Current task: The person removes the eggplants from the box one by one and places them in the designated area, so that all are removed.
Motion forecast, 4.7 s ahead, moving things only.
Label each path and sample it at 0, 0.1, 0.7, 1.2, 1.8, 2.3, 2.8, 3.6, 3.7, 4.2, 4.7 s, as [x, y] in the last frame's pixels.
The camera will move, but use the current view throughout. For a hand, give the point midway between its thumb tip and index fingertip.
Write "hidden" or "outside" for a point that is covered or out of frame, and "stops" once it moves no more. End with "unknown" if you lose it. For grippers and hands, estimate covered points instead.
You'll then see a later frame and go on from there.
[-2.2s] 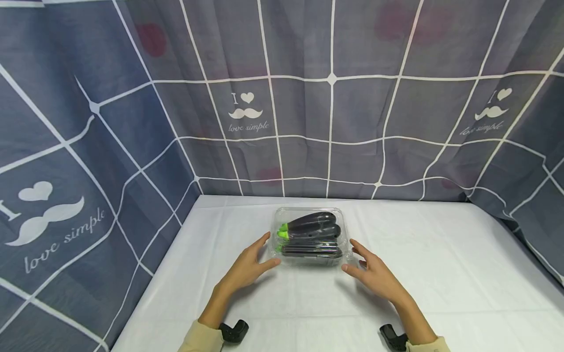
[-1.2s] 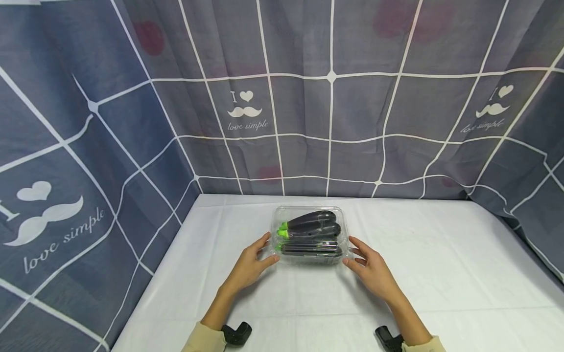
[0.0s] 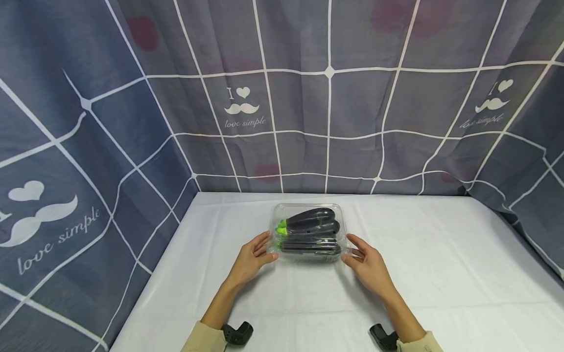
right hand: [344, 246] [344, 246] [344, 245] [348, 242] [345, 242] [343, 243] [344, 244] [343, 236] [341, 232] [328, 211] [308, 208]

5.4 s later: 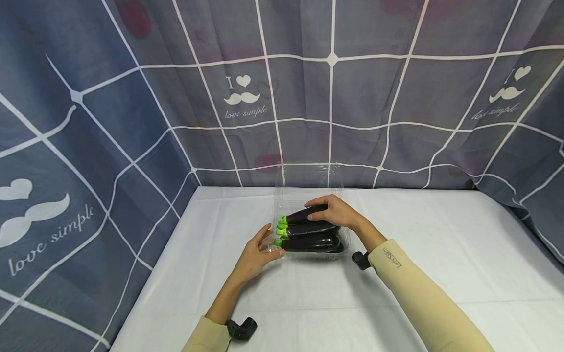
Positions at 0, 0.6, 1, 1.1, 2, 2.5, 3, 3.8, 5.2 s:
dark purple eggplant with green stem: [310, 212] [310, 213] [308, 213] [308, 212] [307, 214] [307, 210] [310, 199] [330, 199] [365, 217]
right hand: [305, 213] [305, 214] [303, 214] [303, 214] [304, 215] [303, 211] [309, 201] [326, 199] [365, 212]

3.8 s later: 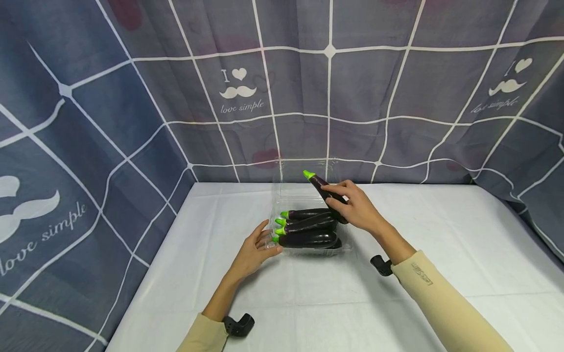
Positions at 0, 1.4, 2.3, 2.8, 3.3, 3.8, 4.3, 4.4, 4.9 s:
dark purple eggplant with green stem: [328, 195] [363, 213] [363, 231] stops
right hand: [324, 195] [363, 208] [361, 224] stops

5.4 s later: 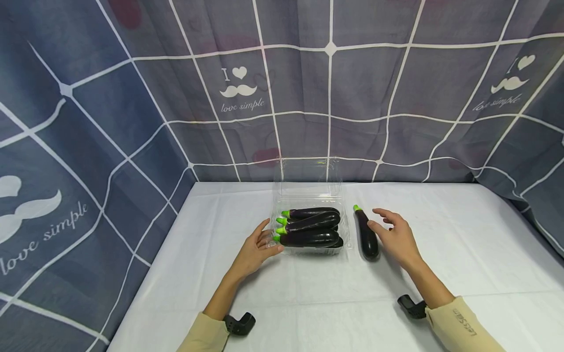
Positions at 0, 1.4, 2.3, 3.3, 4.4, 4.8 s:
right hand: [371, 216] [327, 208] [300, 205] [301, 220] [306, 216] [307, 215]

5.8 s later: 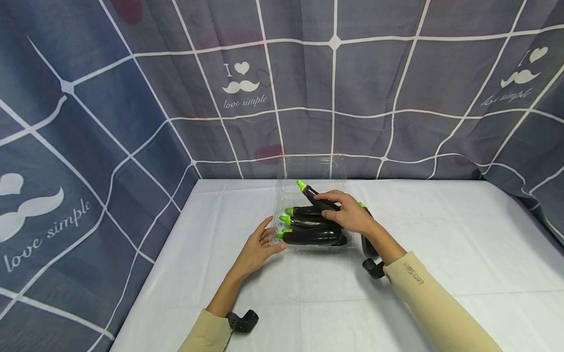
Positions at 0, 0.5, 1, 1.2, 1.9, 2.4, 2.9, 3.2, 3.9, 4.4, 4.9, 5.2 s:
dark purple eggplant with green stem: [321, 200] [334, 203] [343, 205] [350, 207] [377, 219] [390, 228] [391, 234] [391, 234] [386, 233] stops
right hand: [317, 206] [328, 207] [338, 207] [343, 209] [369, 216] [383, 223] stops

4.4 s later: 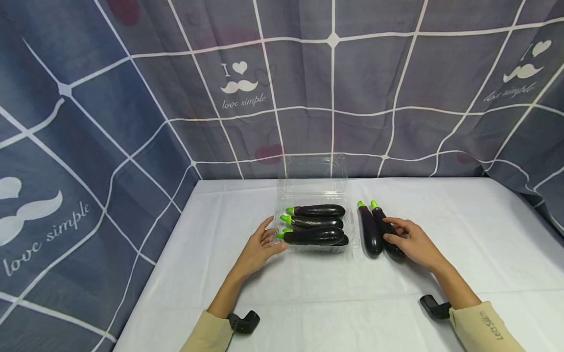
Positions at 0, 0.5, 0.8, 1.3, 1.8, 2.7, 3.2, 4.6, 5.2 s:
right hand: [384, 228] [383, 227] [383, 226] [384, 226] [389, 218] [352, 221] [321, 225] [301, 236] [302, 234]

